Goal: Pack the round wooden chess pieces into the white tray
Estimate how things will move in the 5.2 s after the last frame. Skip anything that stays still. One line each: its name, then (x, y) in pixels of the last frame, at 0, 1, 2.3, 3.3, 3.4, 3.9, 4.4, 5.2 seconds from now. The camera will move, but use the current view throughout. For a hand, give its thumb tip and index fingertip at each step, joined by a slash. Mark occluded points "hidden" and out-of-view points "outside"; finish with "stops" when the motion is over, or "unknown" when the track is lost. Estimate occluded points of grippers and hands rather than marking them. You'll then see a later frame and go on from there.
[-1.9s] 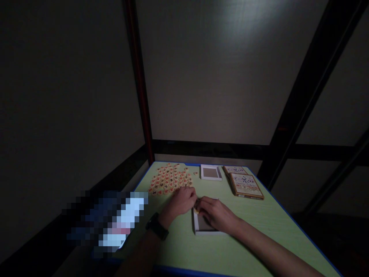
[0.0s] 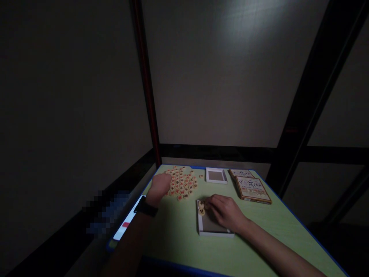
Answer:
right hand: (210, 205)/(206, 206) (211, 206)/(207, 207) (208, 215)/(205, 214) (215, 206)/(211, 204) (214, 201)/(212, 201) (206, 193)/(203, 189) (197, 190)/(190, 185) (188, 199)/(187, 197)

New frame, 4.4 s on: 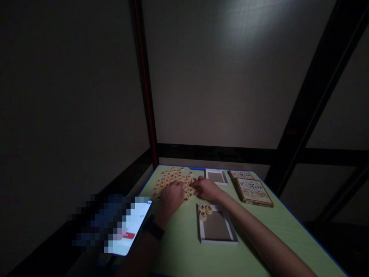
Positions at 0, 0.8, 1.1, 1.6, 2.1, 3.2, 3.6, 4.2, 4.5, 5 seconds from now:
round wooden chess piece: hidden (186, 199) (185, 199) (192, 185) hidden (213, 206) (214, 221) (214, 219) (214, 223) (212, 220)
round wooden chess piece: hidden hidden hidden hidden hidden (215, 202) (216, 206) (218, 213) (219, 216) (217, 219)
left hand: (180, 189)/(181, 189) (176, 187)/(180, 184) (178, 190)/(180, 187) (177, 191)/(183, 188) (181, 193)/(189, 188) (190, 190)/(192, 191) (191, 194)/(193, 196) stops
right hand: (197, 193)/(189, 187) (188, 203)/(186, 200) (187, 201)/(186, 199) (197, 187)/(192, 187) (192, 172)/(186, 170) (212, 205)/(208, 202) (216, 229)/(215, 220) (216, 224)/(206, 215) (220, 223)/(211, 216) (213, 225)/(215, 221)

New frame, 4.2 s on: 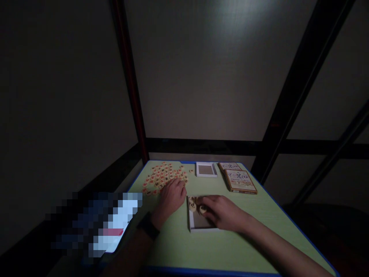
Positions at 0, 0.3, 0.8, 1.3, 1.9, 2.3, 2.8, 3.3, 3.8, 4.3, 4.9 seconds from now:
round wooden chess piece: (207, 203) (208, 206) (206, 208) (205, 210) hidden hidden hidden hidden hidden hidden hidden
left hand: (182, 188)/(184, 190) (182, 188)/(184, 190) (183, 188)/(184, 190) (184, 189)/(185, 191) (184, 189)/(185, 191) (184, 189)/(185, 192) (184, 190)/(185, 193) (184, 190)/(186, 193) (162, 185)/(160, 184) stops
right hand: (205, 213)/(196, 206) (209, 212)/(200, 207) (202, 215)/(204, 210) (203, 214)/(204, 212) (202, 211)/(201, 204) (199, 214)/(201, 210) (199, 212)/(200, 209) (200, 211)/(199, 209) (209, 211)/(206, 205) stops

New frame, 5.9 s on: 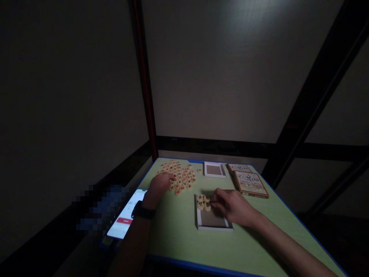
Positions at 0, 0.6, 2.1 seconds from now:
round wooden chess piece: (172, 182) hidden (201, 216)
left hand: (169, 182)/(174, 181) (168, 185)/(172, 183) (203, 221)/(206, 217)
right hand: (216, 203)/(215, 202) (179, 167)/(178, 167) (217, 216)/(215, 217)

